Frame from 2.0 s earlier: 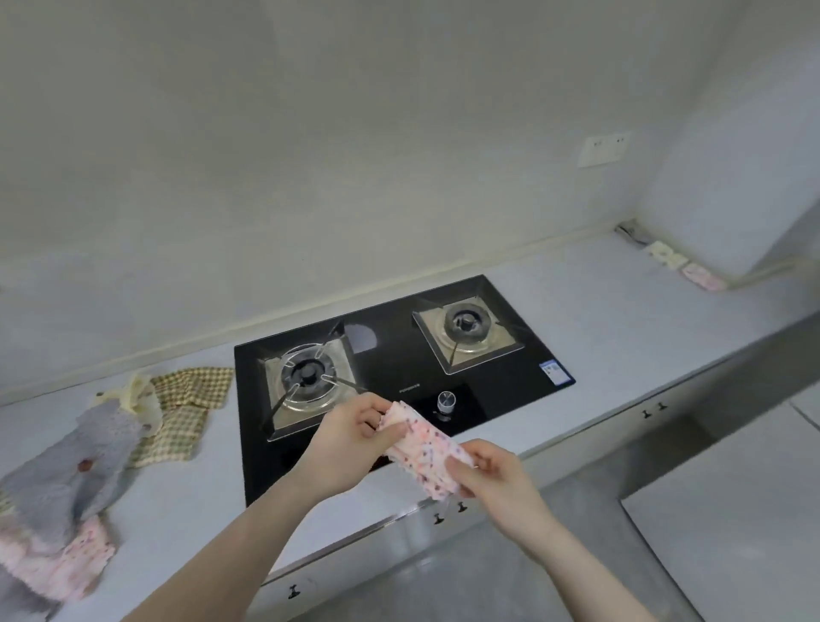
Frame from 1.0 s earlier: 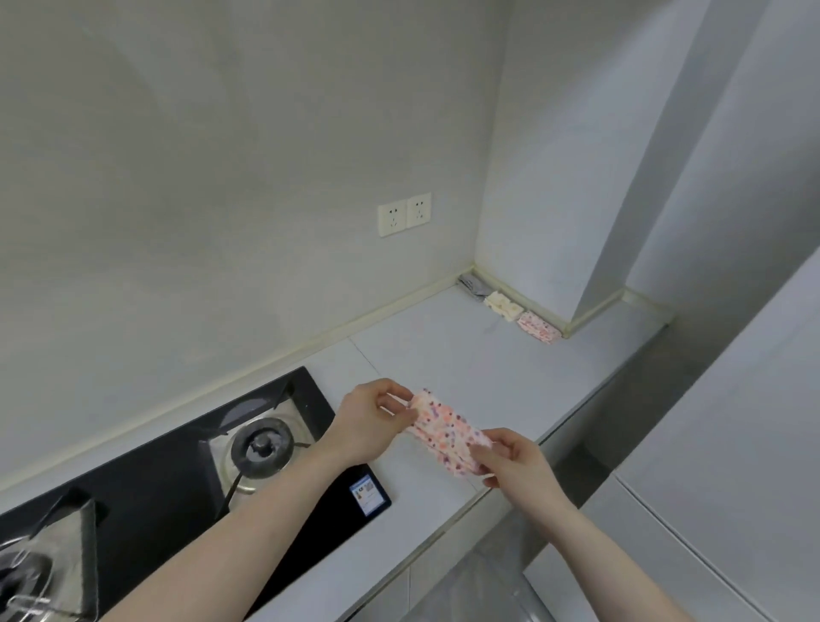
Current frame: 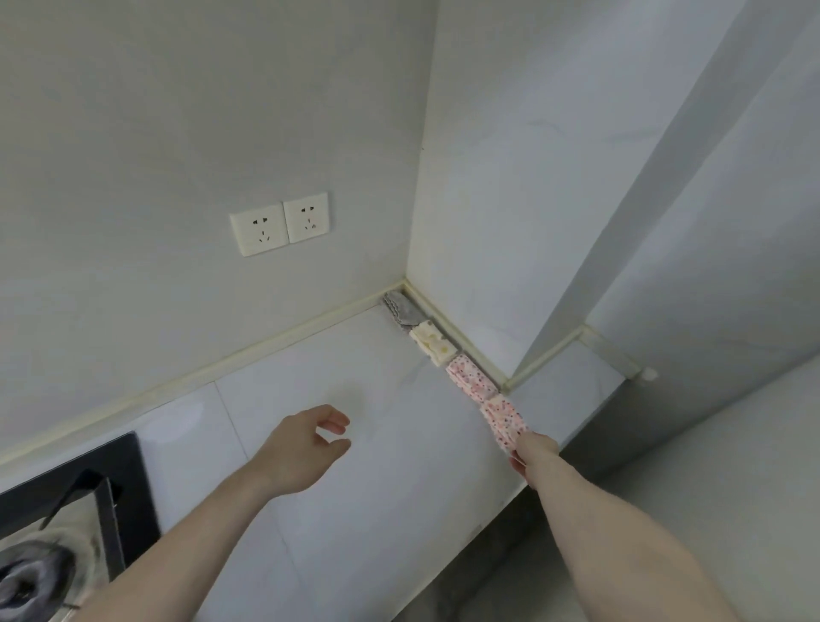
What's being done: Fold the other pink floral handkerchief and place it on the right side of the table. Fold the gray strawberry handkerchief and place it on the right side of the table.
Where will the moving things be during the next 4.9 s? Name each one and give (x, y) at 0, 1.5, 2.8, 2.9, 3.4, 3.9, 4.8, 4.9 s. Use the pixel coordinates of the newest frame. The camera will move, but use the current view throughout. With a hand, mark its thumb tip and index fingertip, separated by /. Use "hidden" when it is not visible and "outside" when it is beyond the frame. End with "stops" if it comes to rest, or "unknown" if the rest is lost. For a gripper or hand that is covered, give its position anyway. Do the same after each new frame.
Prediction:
right hand: (520, 443)/(520, 438) outside unknown

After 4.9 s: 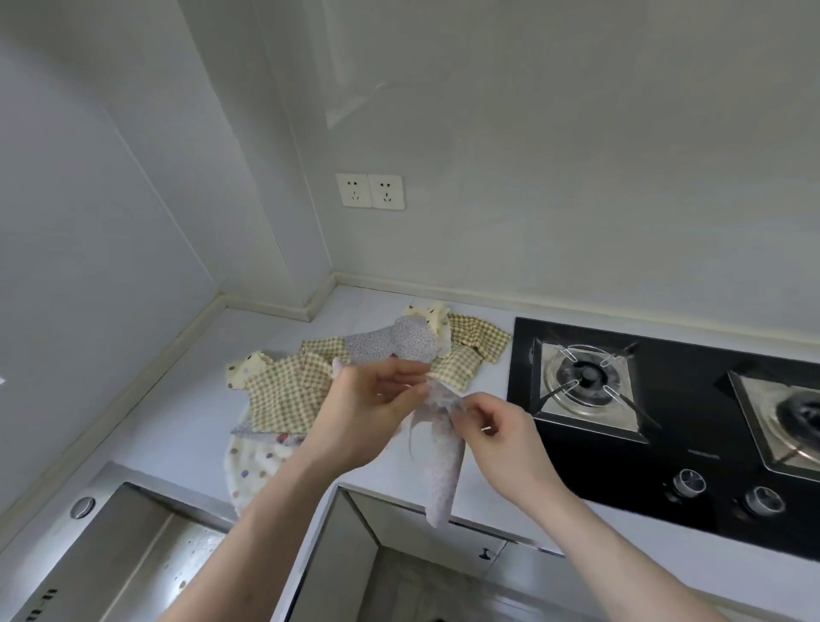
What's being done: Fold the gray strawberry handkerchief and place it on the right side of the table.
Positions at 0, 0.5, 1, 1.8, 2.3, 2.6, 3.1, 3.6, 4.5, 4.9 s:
gray strawberry handkerchief: (441, 455) (505, 455) (486, 438) (496, 470) (496, 447) (501, 442) (505, 451) (503, 455) (505, 442) (485, 441)
left hand: (424, 388)/(427, 367) (472, 399)/(468, 417) (500, 391)/(451, 408) (461, 413)/(460, 414) (455, 424)/(456, 424) (461, 419)/(462, 417) (473, 447)/(474, 442) (469, 493)/(466, 478) (452, 441)/(448, 423) (442, 436)/(448, 426)
right hand: (454, 409)/(452, 426) (549, 418)/(529, 406) (541, 396)/(528, 397) (525, 417)/(515, 410) (534, 427)/(529, 426) (555, 424)/(547, 431) (566, 464)/(553, 466) (547, 515)/(547, 506) (554, 449)/(561, 453) (499, 431)/(504, 428)

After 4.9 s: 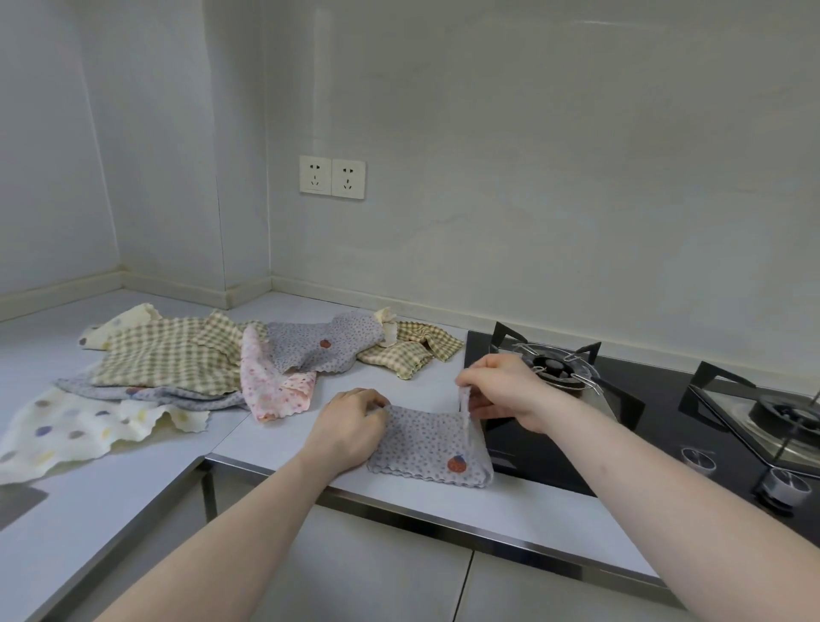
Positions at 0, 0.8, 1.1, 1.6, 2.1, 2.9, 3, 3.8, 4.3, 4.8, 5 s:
gray strawberry handkerchief: (433, 444) (418, 439) (416, 436) (411, 425) (410, 432) (414, 428) (417, 427) (461, 265) (815, 216) outside outside
left hand: (379, 408)/(387, 402) (391, 406)/(386, 407) (396, 415)/(386, 411) (368, 408)/(380, 403) (370, 409)/(377, 425) (394, 420)/(390, 407) (395, 427)/(392, 411) (432, 324)/(420, 294) (726, 249)/(689, 239) outside outside
right hand: (458, 381)/(464, 378) (449, 402)/(452, 389) (439, 418)/(452, 399) (451, 417)/(449, 408) (451, 445)/(444, 443) (440, 450)/(432, 439) (438, 455)/(431, 442) (485, 343)/(489, 326) outside/(812, 310) outside outside

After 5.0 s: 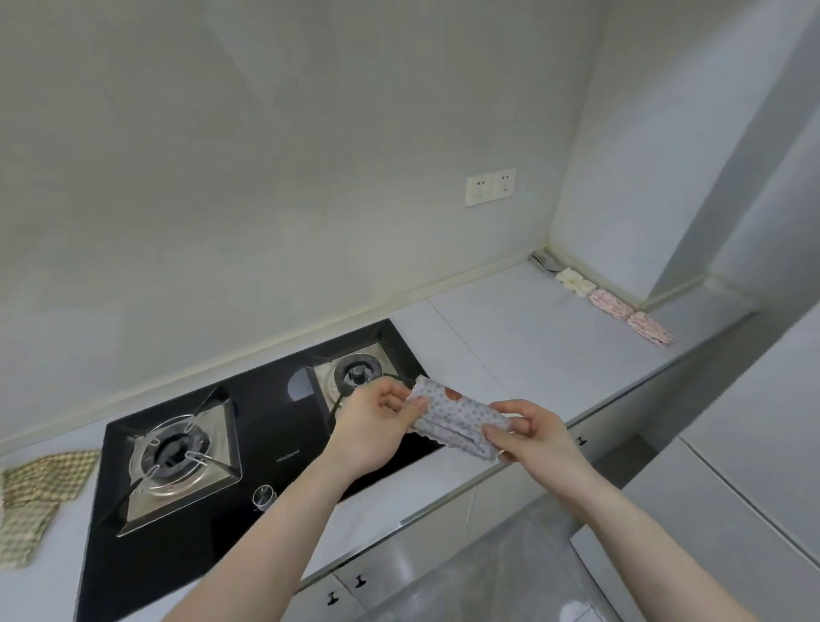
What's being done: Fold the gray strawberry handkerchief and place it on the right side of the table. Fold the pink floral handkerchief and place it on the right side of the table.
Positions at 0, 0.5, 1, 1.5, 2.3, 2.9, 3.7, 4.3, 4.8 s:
gray strawberry handkerchief: (459, 418) (504, 346) (547, 333) (557, 283) (540, 262) (539, 256) hidden hidden hidden
left hand: (423, 396)/(414, 402) (467, 335)/(464, 336) (479, 317)/(479, 315) (500, 298)/(496, 298) (500, 292)/(496, 295) (497, 293)/(493, 294) (336, 494)/(324, 483) outside outside
right hand: (484, 428)/(485, 413) (527, 363)/(530, 359) (557, 348)/(558, 346) (564, 296)/(561, 294) (539, 295)/(544, 282) (528, 302)/(526, 286) (362, 426)/(331, 408) (198, 582)/(146, 563) (28, 612)/outside

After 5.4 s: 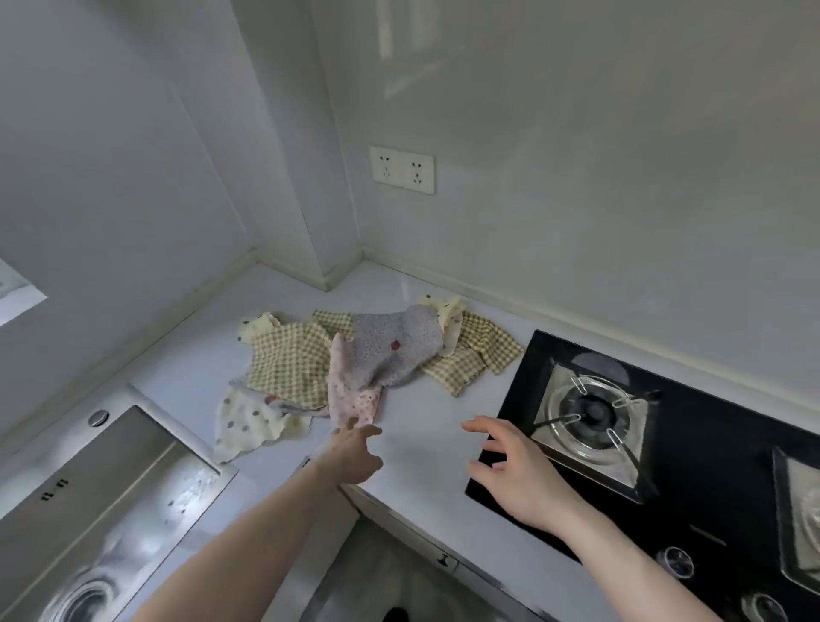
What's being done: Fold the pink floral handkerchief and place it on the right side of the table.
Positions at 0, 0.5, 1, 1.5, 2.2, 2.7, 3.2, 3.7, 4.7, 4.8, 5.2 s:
pink floral handkerchief: (350, 391) (343, 371) (307, 457) (355, 472) (462, 494) (468, 492) (469, 495) (478, 503) (478, 507) (479, 502) (484, 500)
left hand: (379, 461)/(378, 425) (364, 405)/(370, 389) (318, 403)/(313, 386) (317, 447)/(365, 402) (433, 430)/(425, 433) (438, 428)/(443, 430) (443, 441)/(441, 438) (433, 437)/(441, 441) (432, 466)/(428, 441) stops
right hand: (471, 460)/(462, 424) (450, 475)/(449, 440) (376, 456)/(397, 411) (402, 480)/(409, 482) (480, 451)/(476, 428) (485, 451)/(482, 423) (513, 472)/(513, 461) (552, 480)/(539, 479) (528, 524)/(540, 500) (529, 518)/(541, 498) (541, 504)/(549, 499)

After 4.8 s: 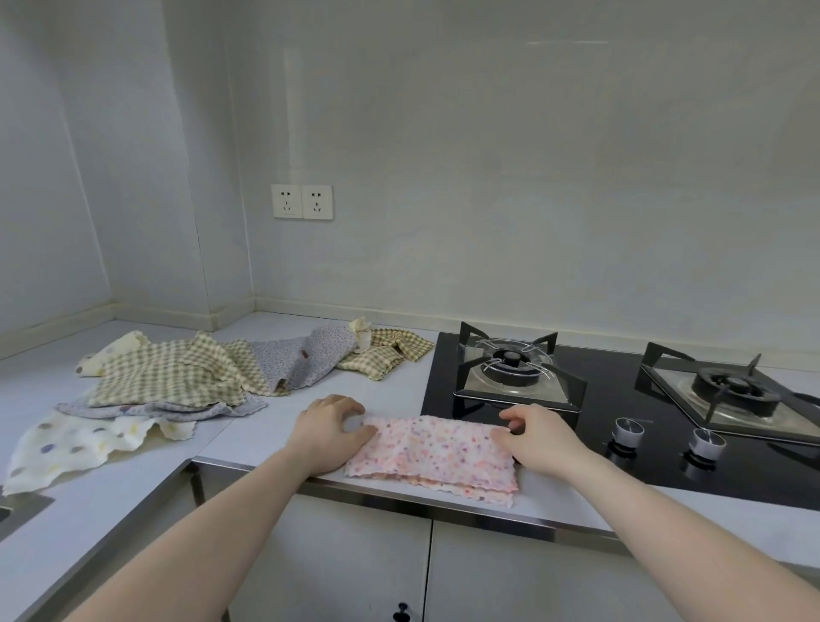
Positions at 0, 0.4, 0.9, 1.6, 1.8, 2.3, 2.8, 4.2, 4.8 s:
pink floral handkerchief: (434, 455) (440, 446) (404, 445) (393, 441) (395, 441) (383, 433) (382, 424) stops
left hand: (374, 423)/(363, 410) (370, 421)/(361, 412) (355, 415)/(360, 411) (358, 408)/(360, 405) (371, 425)/(362, 407) (357, 406)/(346, 408) (341, 418)/(342, 416) (358, 421)/(349, 409) (355, 419)/(344, 387)
right hand: (492, 432)/(496, 419) (498, 410)/(503, 413) (415, 386)/(422, 379) (403, 391)/(402, 381) (418, 416)/(427, 402) (420, 410)/(420, 402) (418, 424)/(411, 417) (410, 434)/(404, 428) (407, 452)/(400, 436)

